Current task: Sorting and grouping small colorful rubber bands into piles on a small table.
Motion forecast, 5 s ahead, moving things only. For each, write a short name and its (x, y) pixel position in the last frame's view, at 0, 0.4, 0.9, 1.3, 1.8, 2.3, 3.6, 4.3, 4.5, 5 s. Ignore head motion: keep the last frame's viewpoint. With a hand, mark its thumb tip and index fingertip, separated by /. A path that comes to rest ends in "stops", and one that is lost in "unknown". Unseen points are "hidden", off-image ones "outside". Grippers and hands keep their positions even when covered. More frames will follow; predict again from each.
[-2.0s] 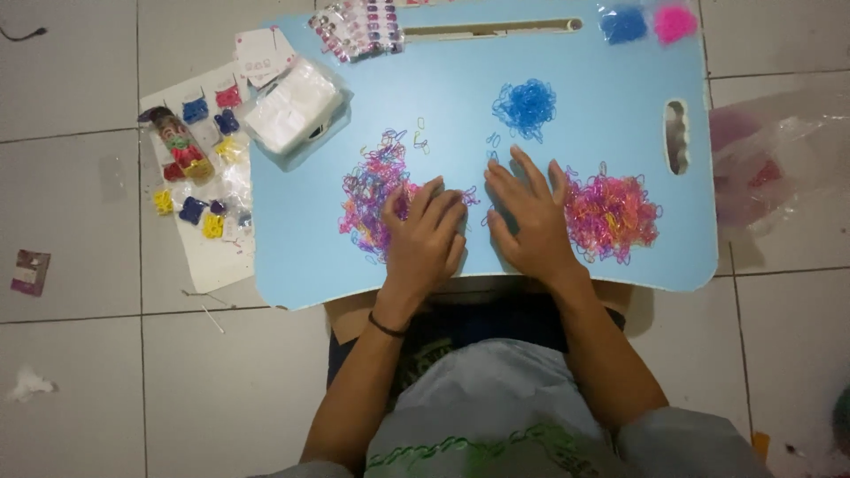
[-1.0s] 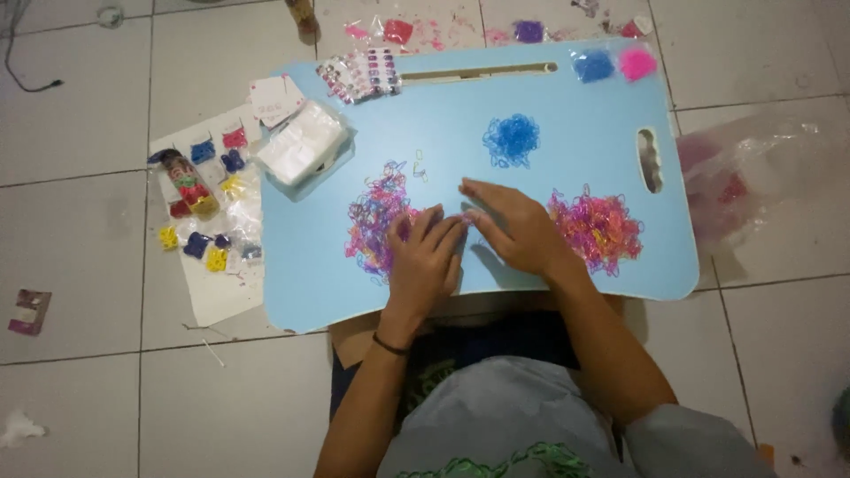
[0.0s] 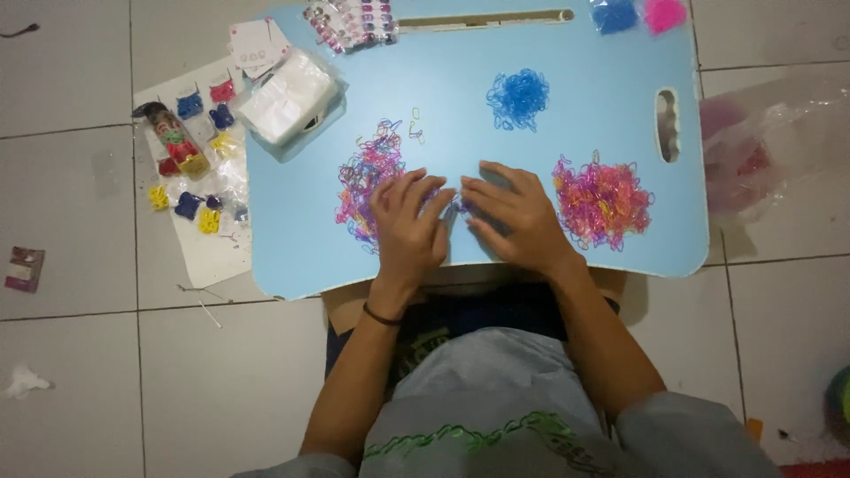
left hand: (442, 206)/(459, 192) (394, 203)/(403, 178) (253, 202)/(257, 183) (393, 208)/(392, 181) (404, 213)/(410, 188) (437, 202)/(443, 192) (444, 223)/(454, 206) (448, 221)/(447, 207) (447, 223)/(447, 198) (456, 227)/(456, 190)
right hand: (464, 216)/(459, 194) (451, 233)/(449, 212) (453, 229)/(450, 216) (416, 209)/(425, 170) (457, 207)/(455, 182) (460, 211)/(455, 196) (471, 211)/(467, 202) (471, 216)/(471, 199) (464, 225)/(462, 188) (459, 230)/(459, 185)

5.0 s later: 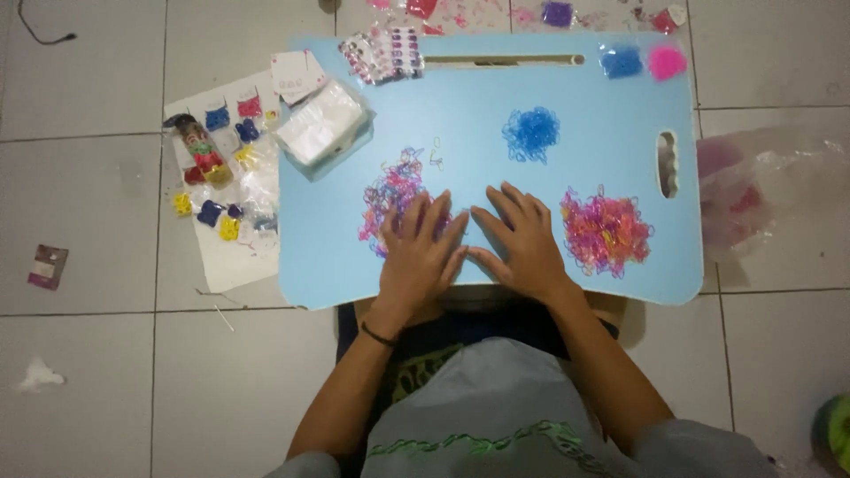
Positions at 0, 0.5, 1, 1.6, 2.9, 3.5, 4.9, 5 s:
left hand: (466, 248)/(468, 214) (463, 244)/(471, 216) (459, 242)/(461, 214) (451, 237)/(457, 210) (266, 247)/(313, 197) (305, 238)/(331, 202) (348, 222)/(353, 211) (343, 217)/(352, 209)
right hand: (468, 251)/(470, 210) (473, 236)/(480, 195) (471, 239)/(471, 205) (476, 238)/(479, 200) (455, 237)/(452, 203) (476, 222)/(490, 177) (500, 238)/(501, 231) (486, 242)/(486, 224)

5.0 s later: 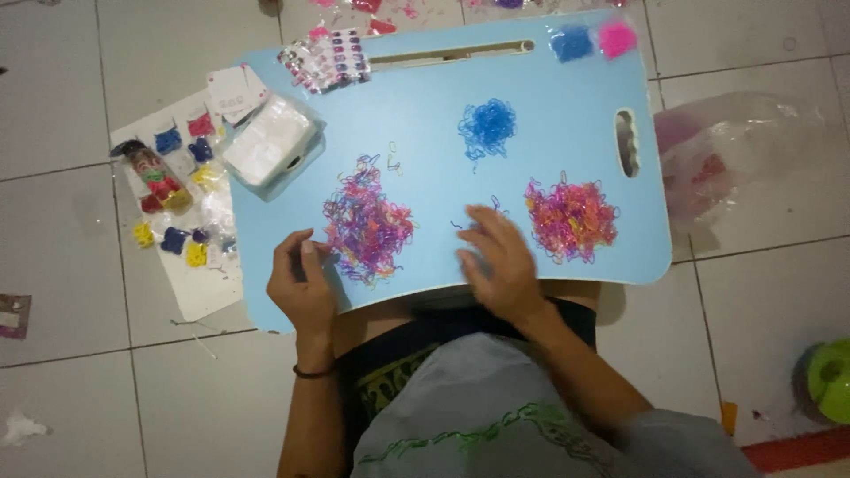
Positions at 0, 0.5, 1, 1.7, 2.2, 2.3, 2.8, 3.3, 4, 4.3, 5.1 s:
mixed purple, pink and blue rubber band pile: (368, 223) (368, 223) (368, 223) (368, 216) (364, 210) (364, 212) (366, 209) (361, 199) (365, 204) (373, 204) (369, 214)
left hand: (305, 243)/(313, 233) (293, 232)/(295, 221) (295, 232)/(298, 218) (355, 231)/(353, 217) (400, 221)/(395, 209) (400, 220)/(395, 207) (408, 227)/(410, 223) (416, 228)/(420, 221) (418, 229)/(421, 198) (398, 220)/(400, 195) (320, 213)/(334, 199)
right hand: (458, 249)/(456, 231) (473, 202)/(499, 157) (435, 236)/(449, 178) (397, 249)/(399, 206) (404, 245)/(399, 208) (404, 245)/(400, 208) (414, 235)/(408, 220) (422, 229)/(420, 224) (427, 233)/(422, 227) (442, 216)/(441, 212) (457, 224)/(449, 210)

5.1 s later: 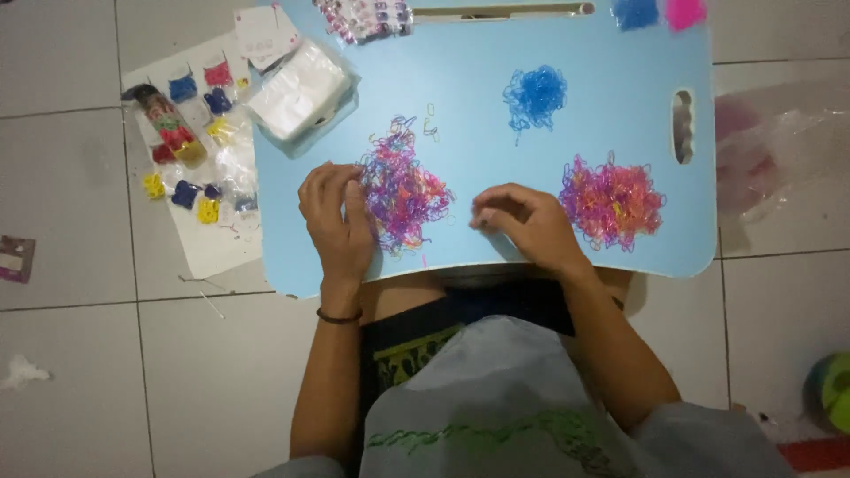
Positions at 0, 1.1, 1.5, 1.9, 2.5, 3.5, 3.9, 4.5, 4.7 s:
small clump of pink and purple rubber bands: hidden hidden (429, 189) (437, 200) hidden hidden (521, 214) (545, 223) (545, 223)
left hand: (351, 185)/(365, 171) (366, 185)/(369, 171) stops
right hand: (489, 208)/(481, 193) (421, 244)/(426, 174) (422, 230)/(433, 171) (435, 220)/(435, 184) (444, 206)/(443, 195) (452, 236)/(450, 201) (484, 239)/(476, 210) (424, 249)/(439, 187) (455, 228)/(471, 168)

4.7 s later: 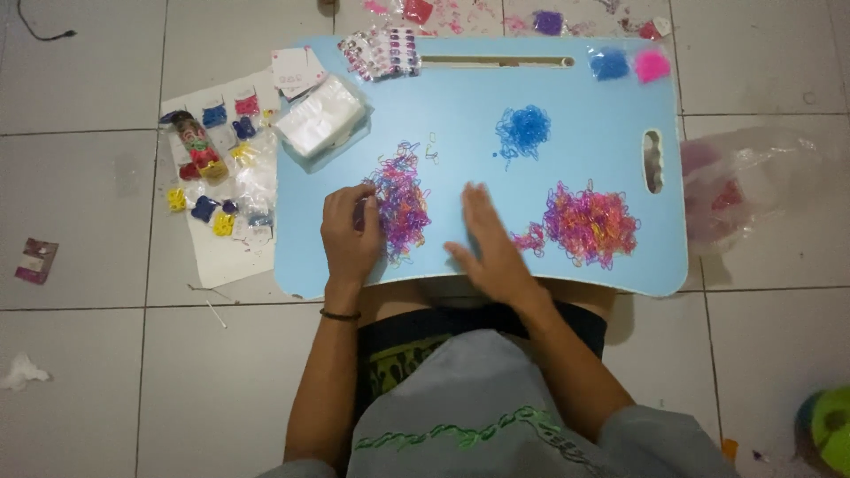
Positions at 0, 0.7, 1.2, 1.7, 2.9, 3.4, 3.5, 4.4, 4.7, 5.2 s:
left hand: (371, 199)/(375, 189) (375, 202)/(375, 187) (426, 225)/(403, 171) (425, 215)/(396, 163) (418, 205)/(392, 162) (409, 203)/(392, 166) (416, 205)/(397, 165) (490, 230)/(480, 185) (432, 213)/(429, 188) (486, 242)/(479, 198)
right hand: (447, 244)/(462, 191) (495, 215)/(521, 173) (493, 213)/(518, 173) (491, 210)/(519, 171) (493, 207)/(517, 167) (493, 208)/(515, 169) (494, 207)/(517, 168) stops

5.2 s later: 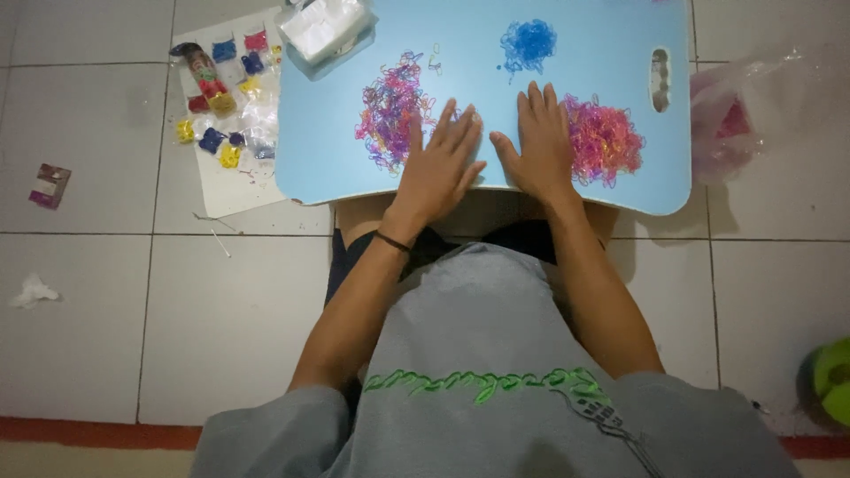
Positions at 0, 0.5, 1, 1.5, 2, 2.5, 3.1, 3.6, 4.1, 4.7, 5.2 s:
small clump of purple and yellow rubber bands: (456, 127) (470, 124) (468, 128) (467, 129) (467, 130) (469, 130) (474, 129) (470, 126) (466, 125) stops
left hand: (484, 163)/(479, 118) (461, 131)/(462, 108) (464, 136)/(464, 116) (463, 133)/(466, 117) (463, 133)/(466, 118) (462, 133)/(462, 121) (464, 136)/(465, 108) (466, 136)/(472, 111) (461, 144)/(469, 134) stops
right hand: (496, 133)/(523, 95) (481, 152)/(492, 104) (466, 148)/(474, 109) (470, 147)/(471, 114) (470, 145)/(475, 113) (472, 145)/(476, 116) (481, 143)/(484, 114) (483, 142)/(483, 121) (492, 142)/(481, 124) (491, 148)/(476, 134) (493, 148)/(479, 122)

